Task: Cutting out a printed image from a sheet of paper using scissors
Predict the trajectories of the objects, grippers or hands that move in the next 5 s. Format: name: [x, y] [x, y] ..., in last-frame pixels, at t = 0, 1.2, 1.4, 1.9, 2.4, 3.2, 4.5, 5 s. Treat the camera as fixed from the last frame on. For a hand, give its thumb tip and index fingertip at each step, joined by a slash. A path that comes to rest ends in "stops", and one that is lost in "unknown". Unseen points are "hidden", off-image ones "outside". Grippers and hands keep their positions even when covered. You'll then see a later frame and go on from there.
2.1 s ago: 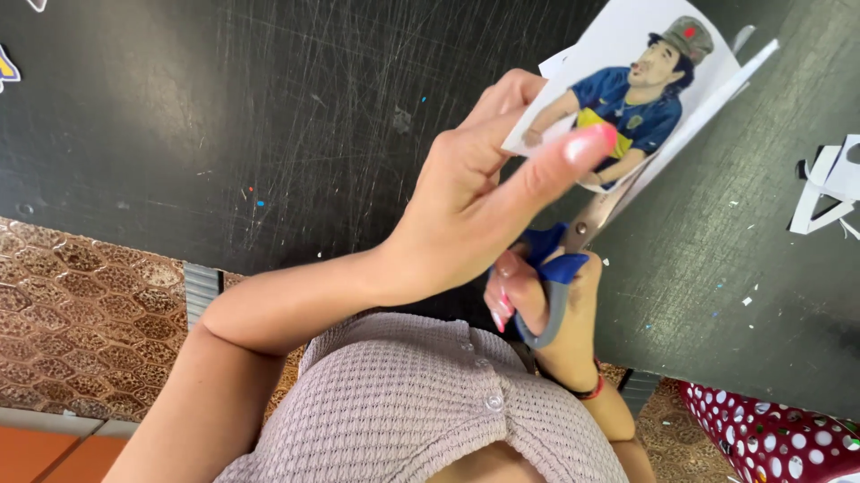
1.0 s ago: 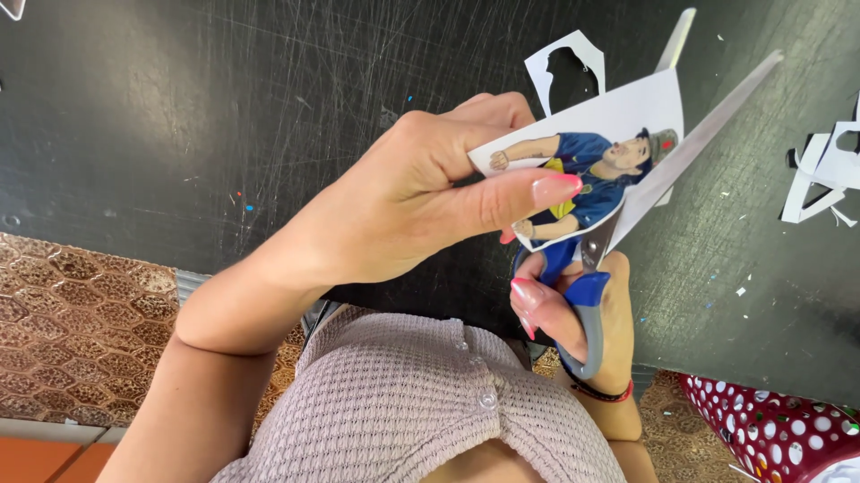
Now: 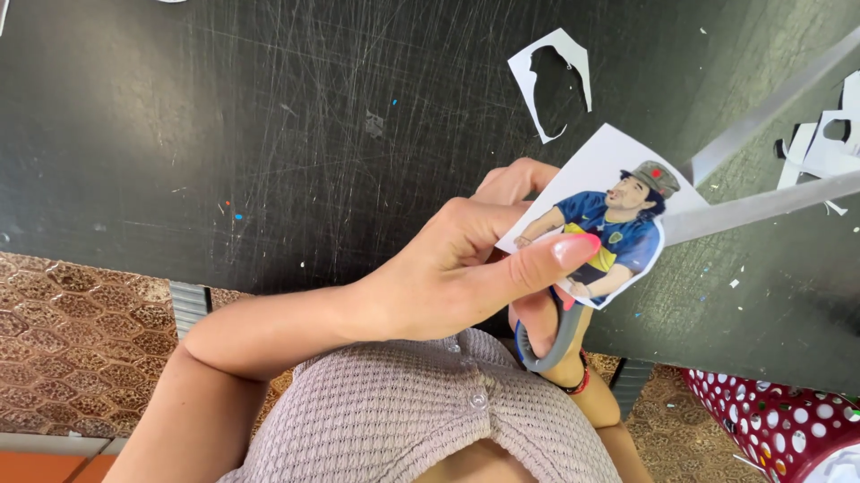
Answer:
blue and grey handled scissors: [632, 235] [631, 234] [635, 239] [595, 251] [590, 252] [589, 234] [598, 230] [578, 237]
printed paper picture of a man in a blue and yellow jersey: [607, 221] [606, 226] [616, 237] [576, 176] [569, 169] [563, 174] [580, 153] [578, 102]
left hand: [577, 256]/[567, 325] [570, 258]/[563, 337] [584, 272]/[549, 345] [520, 181]/[555, 165] [515, 158]/[553, 137] [518, 163]/[539, 160] [568, 287]/[573, 233] [555, 160]/[547, 209]
right hand: [484, 271]/[502, 268] [517, 274]/[542, 238] [518, 274]/[556, 227] [513, 272]/[517, 289] [508, 286]/[521, 283] [511, 272]/[516, 298] [518, 258]/[526, 284] [498, 264]/[507, 276]

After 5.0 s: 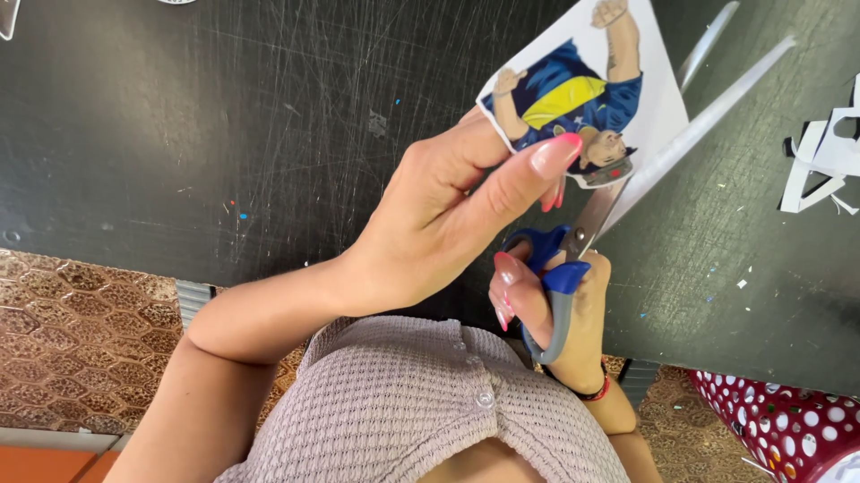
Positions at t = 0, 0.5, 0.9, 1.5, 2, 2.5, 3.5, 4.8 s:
blue and grey handled scissors: [582, 235] [550, 241] [539, 237] [579, 222] [599, 229] [565, 241] [565, 236] [583, 201]
printed paper picture of a man in a blue and yellow jersey: [580, 97] [561, 83] [548, 87] [577, 122] [585, 139] [591, 116] [592, 113] [569, 134]
left hand: [557, 156]/[549, 205] [520, 107]/[462, 158] [516, 121]/[508, 160] [543, 167]/[566, 186] [555, 183]/[575, 218] [540, 134]/[528, 162] [542, 148]/[545, 165] [552, 170]/[553, 223]
right hand: [500, 262]/[510, 274] [476, 274]/[496, 309] [468, 272]/[486, 305] [488, 265]/[493, 279] [515, 265]/[521, 267] [486, 279]/[500, 302] [485, 273]/[494, 288] [471, 239]/[478, 270]

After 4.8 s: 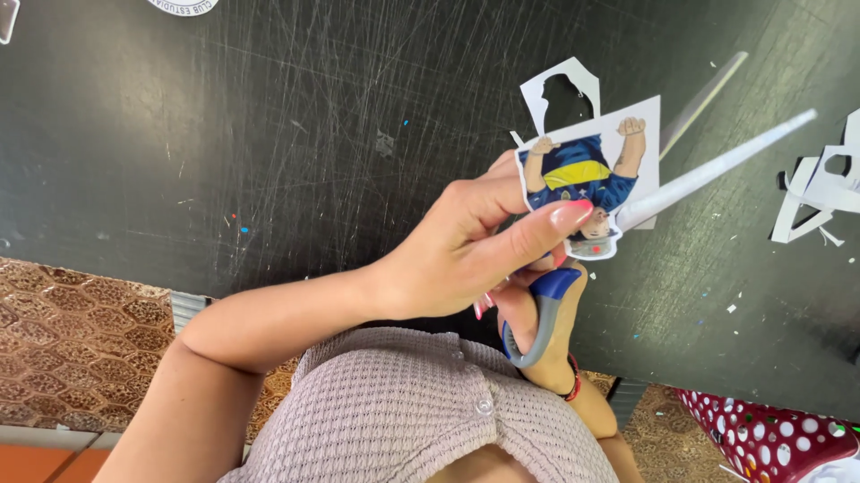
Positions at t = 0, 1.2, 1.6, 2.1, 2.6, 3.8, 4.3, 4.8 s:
blue and grey handled scissors: [591, 235] [587, 265] [594, 249] [584, 261] [586, 255] [566, 256] [551, 263] [515, 263]
printed paper picture of a man in a blue and yellow jersey: [585, 178] [567, 203] [573, 209] [567, 195] [552, 224] [531, 164] [517, 161] [434, 182]
left hand: [569, 215]/[564, 260] [540, 237]/[528, 270] [550, 243]/[536, 278] [538, 225]/[523, 257] [533, 251]/[526, 276] [503, 148]/[494, 180] [492, 123]/[470, 151] [439, 100]/[378, 147]
right hand: [480, 267]/[484, 297] [504, 292]/[506, 291] [495, 283]/[528, 283] [505, 282]/[512, 301] [505, 280]/[496, 277] [497, 295]/[509, 318] [489, 301]/[505, 329] [466, 320]/[490, 336]

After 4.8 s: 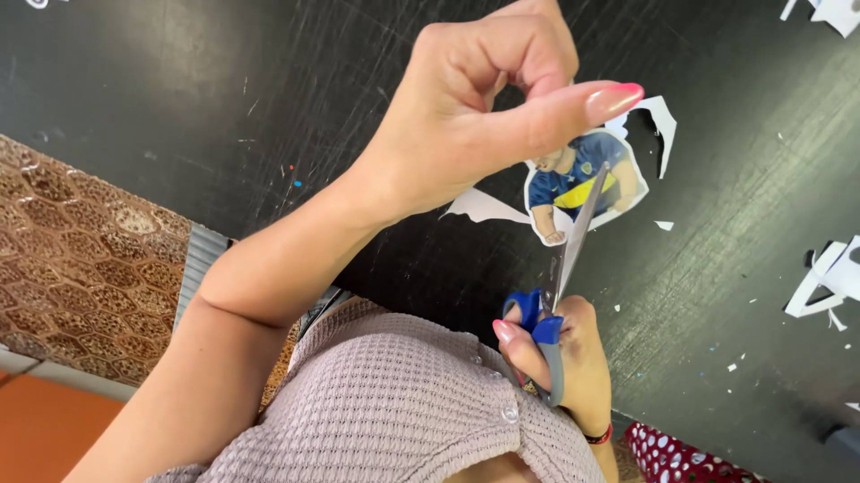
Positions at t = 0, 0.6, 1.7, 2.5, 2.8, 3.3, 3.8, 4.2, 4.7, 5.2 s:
blue and grey handled scissors: [558, 282] [532, 290] [574, 268] [602, 264] [607, 263] [597, 264] [610, 273] [619, 286] [633, 293] [630, 274]
printed paper picture of a man in a blue and yellow jersey: [580, 181] [546, 201] [699, 175] [711, 203] [718, 190] [711, 188] [663, 200] [660, 235] [658, 260] [639, 257]
left hand: [619, 105]/[532, 134] [632, 126]/[527, 133] [620, 181]/[570, 198] [644, 221]/[585, 247] [649, 219]/[589, 262] [648, 189]/[620, 237] [628, 197]/[576, 213] [640, 263]/[612, 306] [643, 302]/[590, 349] [628, 303]/[575, 374]
right hand: [497, 325]/[514, 347] [484, 331]/[520, 366] [509, 288]/[525, 329] [520, 279]/[522, 323] [521, 280]/[527, 317] [523, 285]/[539, 312] [559, 320]/[536, 324] [531, 299]/[533, 307] [565, 283]/[545, 311] [559, 284]/[575, 282]

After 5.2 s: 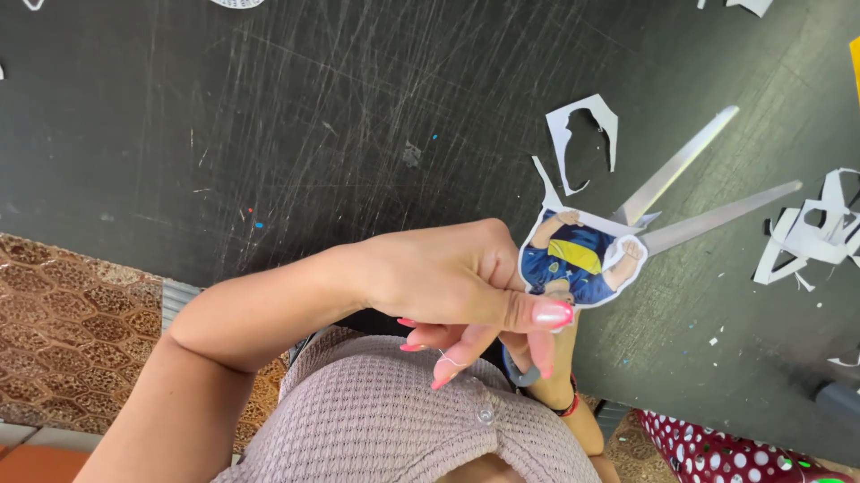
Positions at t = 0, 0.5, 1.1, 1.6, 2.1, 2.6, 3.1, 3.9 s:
blue and grey handled scissors: [594, 263] [628, 262] [643, 245] [562, 253] [566, 257] [567, 260] [569, 262] [588, 261]
printed paper picture of a man in a blue and yellow jersey: [572, 262] [575, 272] [571, 170] [570, 184] [572, 191] [574, 194] [578, 200] [573, 235]
left hand: [563, 311]/[535, 381] [557, 311]/[527, 374] [538, 166]/[537, 198] [536, 185]/[545, 205] [535, 193]/[554, 201] [536, 197]/[548, 216] [540, 199]/[550, 236] [571, 229]/[584, 261]
right hand: [528, 284]/[545, 278] [527, 294]/[591, 272] [557, 292]/[521, 304] [488, 285]/[489, 314] [493, 290]/[496, 317] [492, 277]/[506, 326] [491, 276]/[506, 326] [499, 292]/[499, 290]

